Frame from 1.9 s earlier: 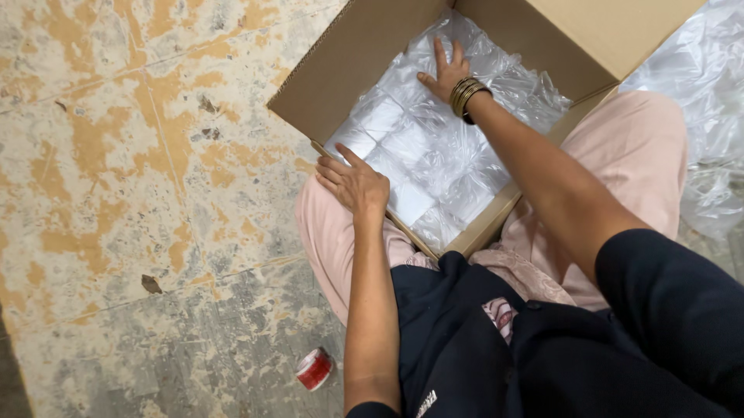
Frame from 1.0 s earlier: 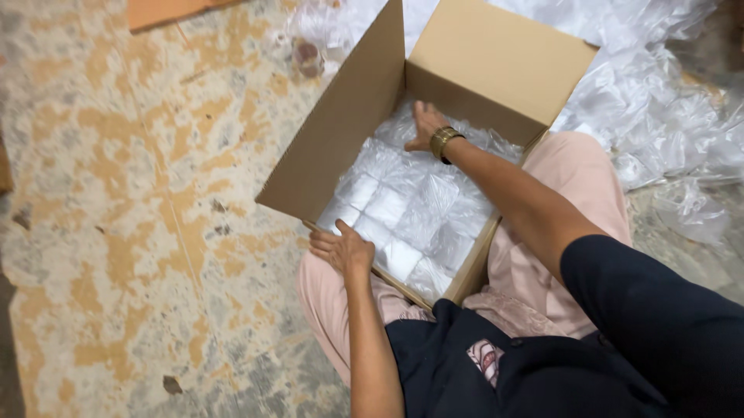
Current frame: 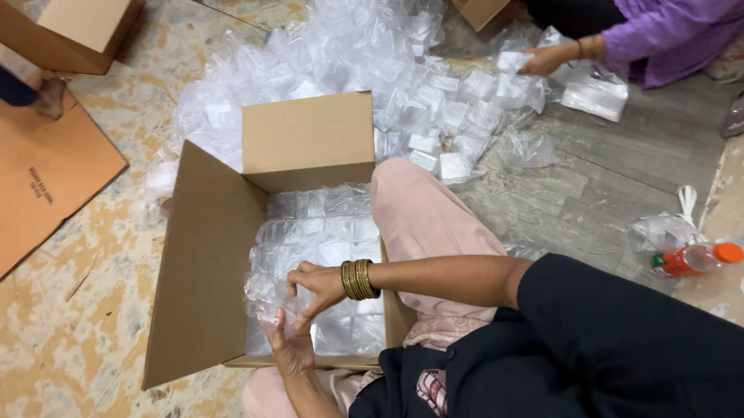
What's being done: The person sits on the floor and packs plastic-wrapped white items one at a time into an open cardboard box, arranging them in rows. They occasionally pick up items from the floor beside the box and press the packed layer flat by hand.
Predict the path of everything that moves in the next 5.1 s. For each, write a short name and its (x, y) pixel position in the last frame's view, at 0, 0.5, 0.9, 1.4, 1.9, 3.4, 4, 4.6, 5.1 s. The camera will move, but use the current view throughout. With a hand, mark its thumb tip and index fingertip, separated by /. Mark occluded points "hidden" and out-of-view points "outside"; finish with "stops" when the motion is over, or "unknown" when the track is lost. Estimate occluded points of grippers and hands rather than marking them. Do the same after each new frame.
plastic-wrapped white item: (274, 302) (270, 304) (292, 295) (275, 229) (274, 212) hidden hidden hidden hidden
plastic-wrapped white item: hidden hidden hidden hidden hidden (462, 165) (456, 198) (276, 344) (267, 341)
plastic-wrapped white item: hidden hidden hidden hidden hidden (451, 218) (455, 213) (459, 207) (417, 130)
left hand: (278, 315)/(268, 298) (266, 316)/(261, 300) (277, 310)/(269, 297) (295, 346)/(246, 368) (280, 353)/(235, 376) (274, 352)/(242, 339) (381, 285)/(351, 259) (252, 354)/(249, 344) (247, 355)/(245, 352)
right hand: (306, 328)/(295, 291) (285, 325)/(266, 286) (301, 305)/(280, 268) (270, 249)/(255, 219) (292, 257)/(266, 239) (464, 186)/(469, 160) (466, 206)/(473, 166) (458, 227)/(449, 186) (403, 145)/(410, 119)

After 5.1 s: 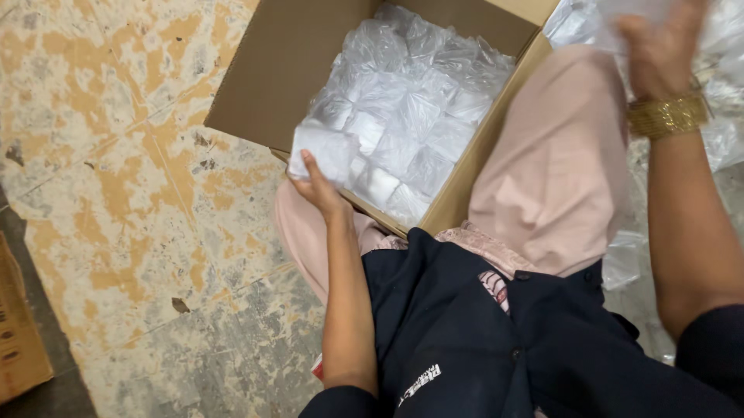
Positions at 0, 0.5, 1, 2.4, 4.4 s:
plastic-wrapped white item: (324, 152) (353, 144) (370, 136) (362, 120) hidden
plastic-wrapped white item: (634, 21) (434, 95) hidden hidden hidden
left hand: (304, 153)/(301, 149) (345, 133)/(339, 127) (349, 125)/(366, 113) (358, 118)/(349, 101) (317, 106)/(328, 99)
right hand: (603, 31)/outside (414, 136)/(403, 79) (369, 155)/(349, 105) (374, 143)/(360, 88) (431, 109)/(415, 86)

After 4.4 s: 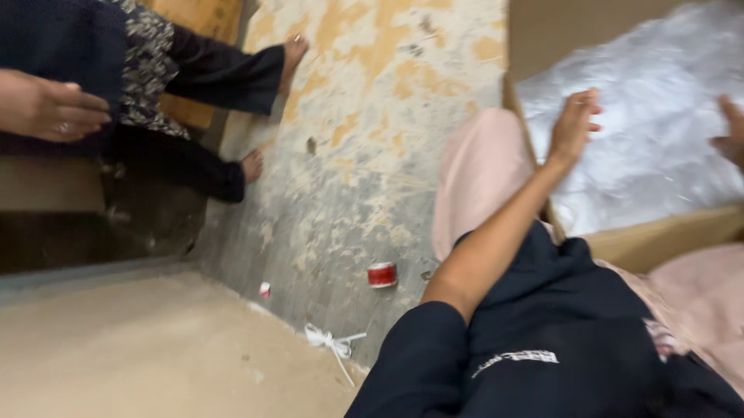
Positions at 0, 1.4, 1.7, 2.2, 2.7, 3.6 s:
plastic-wrapped white item: hidden outside outside (530, 149) (583, 173) (580, 180)
plastic-wrapped white item: hidden hidden hidden (738, 290) outside (716, 72)
left hand: (604, 60)/(610, 61) outside outside (557, 121)/(547, 107) (675, 210)/(647, 153) (674, 247)/(666, 213)
right hand: (685, 147)/(689, 111) outside outside (743, 301)/outside outside (664, 87)/(740, 19)

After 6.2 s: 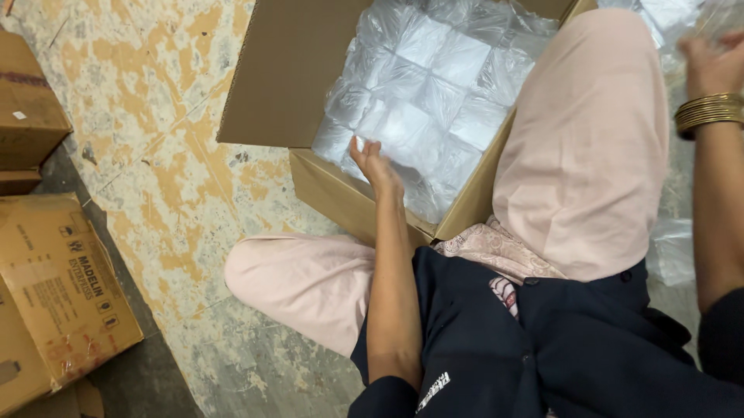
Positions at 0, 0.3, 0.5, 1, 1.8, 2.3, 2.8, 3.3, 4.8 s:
left hand: (382, 135)/(358, 124) (429, 157)/(417, 134) (409, 130)/(405, 131) (396, 113)/(393, 109) (401, 116)/(402, 112) (398, 107)/(397, 103) (394, 105)/(394, 101) (420, 126)/(410, 126) (363, 103)/(378, 83)

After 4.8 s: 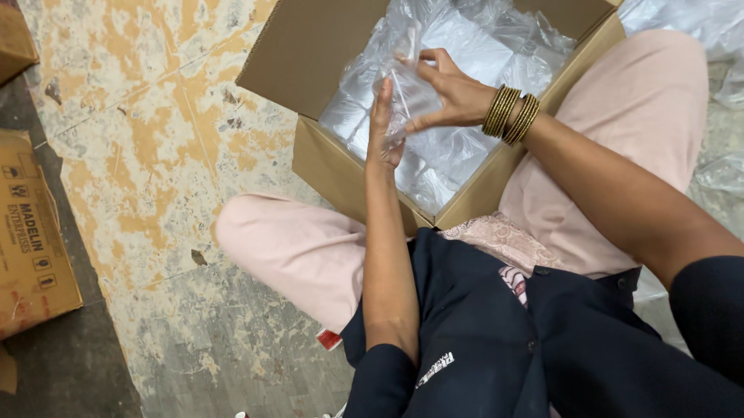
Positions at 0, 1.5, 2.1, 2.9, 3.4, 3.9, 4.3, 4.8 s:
plastic-wrapped white item: (409, 99) (406, 87) (405, 89) (415, 89) (531, 25) (539, 31) (536, 48) (536, 48)
left hand: (384, 83)/(398, 68) (378, 85)/(387, 71) (379, 85)/(384, 73) (391, 81)/(399, 63) (342, 89)/(346, 86) (345, 94)/(343, 88) (352, 92)/(348, 85) (381, 90)/(375, 82)
right hand: (414, 130)/(401, 56) (408, 108)/(402, 59) (412, 108)/(409, 63) (417, 106)/(415, 68) (527, 65)/(531, 12) (534, 50)/(521, 20) (527, 35)/(537, 18) unknown

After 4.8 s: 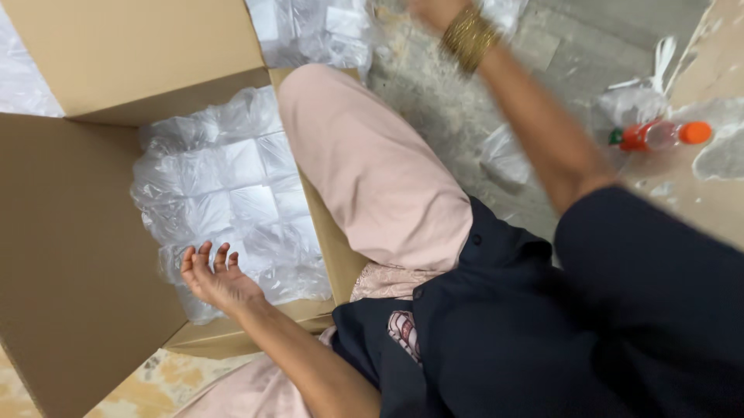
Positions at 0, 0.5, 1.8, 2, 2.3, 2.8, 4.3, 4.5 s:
plastic-wrapped white item: hidden (439, 86) (144, 289) (152, 285) (202, 249) (139, 132) (160, 115) (160, 115)
plastic-wrapped white item: hidden hidden (170, 129) (203, 123) (197, 143) hidden (207, 99) (207, 99)
plastic-wrapped white item: hidden hidden hidden hidden hidden hidden outside (254, 141)
left hand: (196, 256)/(188, 253) (249, 211)/(230, 200) (168, 282)/(119, 289) (176, 281)/(136, 286) (207, 246)/(176, 252) (192, 271)/(156, 290) (218, 232)/(189, 231) (279, 149)/(210, 124)

